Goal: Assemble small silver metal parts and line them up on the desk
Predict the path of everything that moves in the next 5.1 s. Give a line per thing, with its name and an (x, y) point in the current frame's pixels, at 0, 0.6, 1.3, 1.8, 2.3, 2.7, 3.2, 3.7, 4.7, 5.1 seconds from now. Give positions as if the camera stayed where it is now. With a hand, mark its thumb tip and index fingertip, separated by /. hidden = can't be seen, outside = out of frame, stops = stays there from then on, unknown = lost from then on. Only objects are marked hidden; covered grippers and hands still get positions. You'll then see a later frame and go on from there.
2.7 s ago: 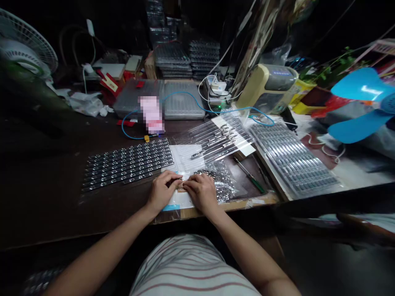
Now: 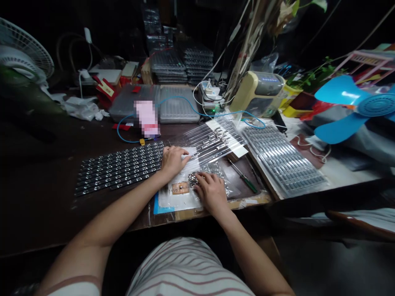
small silver metal part: (188, 156) (172, 180) (181, 187) (177, 181) (176, 181) (176, 177) (187, 186) (186, 183) hidden hidden
small silver metal part: hidden hidden hidden hidden hidden hidden hidden hidden (195, 154) (168, 169)
left hand: (190, 157)/(189, 156) (173, 182)/(176, 179) (181, 187)/(182, 185) (175, 181)/(177, 179) (175, 181)/(177, 180) (176, 178)/(178, 177) (188, 187)/(190, 185) (184, 183)/(187, 181) (197, 154)/(195, 154) (168, 169)/(171, 165)
right hand: (194, 185)/(193, 176) (198, 181)/(196, 181) (200, 180)/(196, 179) (182, 186)/(183, 185) (191, 184)/(189, 175) (196, 182)/(194, 182) (201, 179)/(197, 178) (201, 180)/(195, 176) (183, 186)/(184, 187) (178, 187)/(177, 186)

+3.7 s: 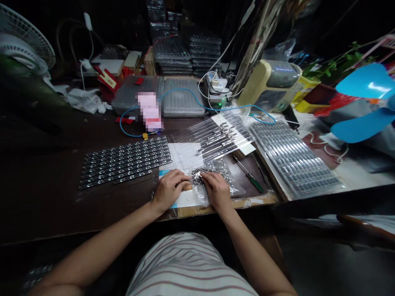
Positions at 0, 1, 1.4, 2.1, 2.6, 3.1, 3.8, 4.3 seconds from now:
small silver metal part: hidden (199, 150) (170, 165) (179, 180) (183, 184) (180, 178) (180, 178) (190, 181)
left hand: (187, 180)/(190, 178) (202, 150)/(199, 150) (170, 165)/(174, 162) (179, 180)/(181, 179) (183, 184)/(185, 183) (179, 178)/(181, 178) (179, 178)/(181, 178) (190, 183)/(192, 180)
right hand: (204, 178)/(199, 173) (185, 183)/(187, 184) (180, 184)/(179, 183) (201, 177)/(199, 175) (207, 177)/(200, 171) (185, 183)/(187, 183) (200, 182)/(198, 179) (205, 176)/(202, 176)

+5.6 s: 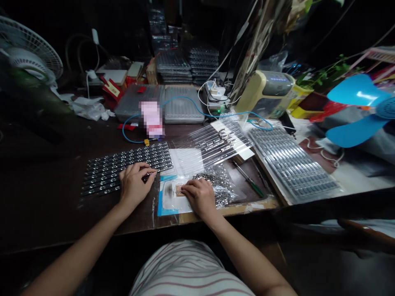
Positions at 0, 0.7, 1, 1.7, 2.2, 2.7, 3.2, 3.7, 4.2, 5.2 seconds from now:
small silver metal part: hidden hidden hidden (183, 149) (176, 148) (179, 186) (185, 188) (180, 182) (179, 180) (190, 189)
bunch of silver metal parts: (225, 137) (226, 143) (206, 147) (191, 156) stops
left hand: (155, 172)/(156, 170) (236, 146)/(240, 140) (206, 144)/(211, 138) (184, 150)/(184, 147) (177, 148)/(179, 146) (179, 188)/(181, 186) (184, 189)/(187, 187) (179, 182)/(181, 181) (179, 181)/(181, 180) (191, 190)/(193, 189)
right hand: (182, 188)/(182, 189) (203, 190)/(202, 181) (204, 190)/(205, 178) (206, 185)/(203, 182) (206, 186)/(204, 186) (193, 185)/(193, 185) (195, 184)/(194, 185) (184, 189)/(186, 188) (200, 186)/(199, 182) (204, 184)/(201, 182)

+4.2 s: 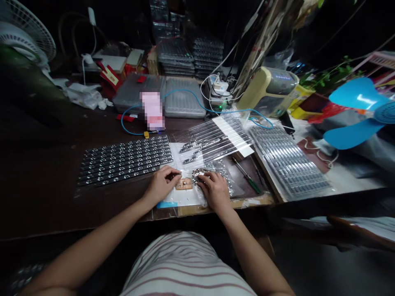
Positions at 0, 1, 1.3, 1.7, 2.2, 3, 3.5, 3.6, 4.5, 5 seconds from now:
small silver metal part: (180, 174) (190, 183) (166, 165) (162, 160) hidden hidden hidden hidden hidden hidden
small silver metal part: hidden hidden hidden hidden (179, 153) (184, 182) (185, 183) (186, 182) (181, 177) (191, 182)
left hand: (180, 175)/(181, 174) (192, 184)/(193, 183) (168, 165)/(168, 164) (163, 159)/(165, 159) (177, 154)/(179, 152) (182, 182)/(185, 180) (183, 183)/(187, 181) (184, 183)/(186, 182) (179, 176)/(182, 175) (192, 184)/(194, 182)
right hand: (200, 181)/(199, 176) (205, 179)/(202, 177) (188, 184)/(189, 184) (183, 183)/(182, 182) (191, 180)/(188, 174) (205, 179)/(203, 180) (207, 178)/(201, 176) (207, 178)/(201, 176) (193, 181)/(191, 173) (204, 179)/(203, 180)

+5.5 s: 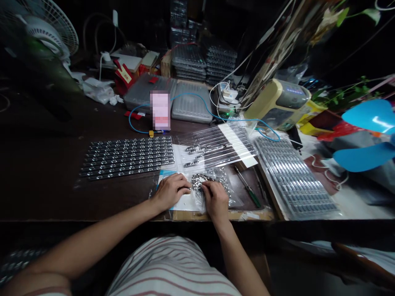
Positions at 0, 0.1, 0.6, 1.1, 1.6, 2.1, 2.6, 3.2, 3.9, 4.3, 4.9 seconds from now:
small silver metal part: (189, 187) (189, 187) (161, 165) (160, 166) hidden hidden hidden hidden hidden hidden hidden
small silver metal part: hidden hidden hidden hidden (190, 164) (178, 178) (183, 187) (180, 180) (182, 178) (191, 187) (190, 187)
left hand: (190, 190)/(192, 189) (191, 189)/(193, 188) (160, 165)/(161, 165) (161, 166)/(162, 167) (191, 163)/(189, 164) (176, 178)/(181, 178) (182, 186)/(184, 185) (178, 179)/(181, 178) (181, 179)/(183, 178) (191, 189)/(193, 187) (189, 184)/(191, 184)
right hand: (204, 184)/(202, 185) (205, 185)/(202, 183) (181, 187)/(182, 187) (181, 186)/(180, 184) (200, 186)/(199, 187) (204, 185)/(203, 187) (206, 186)/(201, 182) (186, 186)/(187, 186) (199, 185)/(199, 186) (205, 185)/(202, 185) (205, 185)/(201, 184)

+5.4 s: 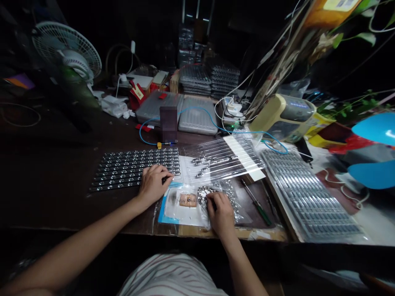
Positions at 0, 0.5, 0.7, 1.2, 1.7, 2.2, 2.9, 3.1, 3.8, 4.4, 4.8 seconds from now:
small silver metal part: hidden hidden hidden hidden (190, 164) (190, 162) (188, 197) (184, 192) (184, 193) (189, 199) (189, 200)
left hand: (172, 178)/(173, 177) (164, 134)/(169, 130) (164, 135)/(168, 128) (172, 176)/(171, 174) (189, 166)/(189, 167) (190, 162)/(191, 160) (186, 197)/(189, 196) (183, 192)/(185, 191) (183, 193)/(186, 192) (188, 199)/(190, 197) (188, 199)/(191, 199)
right hand: (210, 199)/(207, 199) (211, 199)/(207, 200) (210, 198)/(207, 197) (212, 198)/(208, 198) (211, 199)/(207, 196) (210, 199)/(207, 198) (198, 198)/(197, 198) (189, 199)/(188, 199) (207, 201)/(205, 200) (210, 195)/(207, 193) (209, 196)/(205, 193)

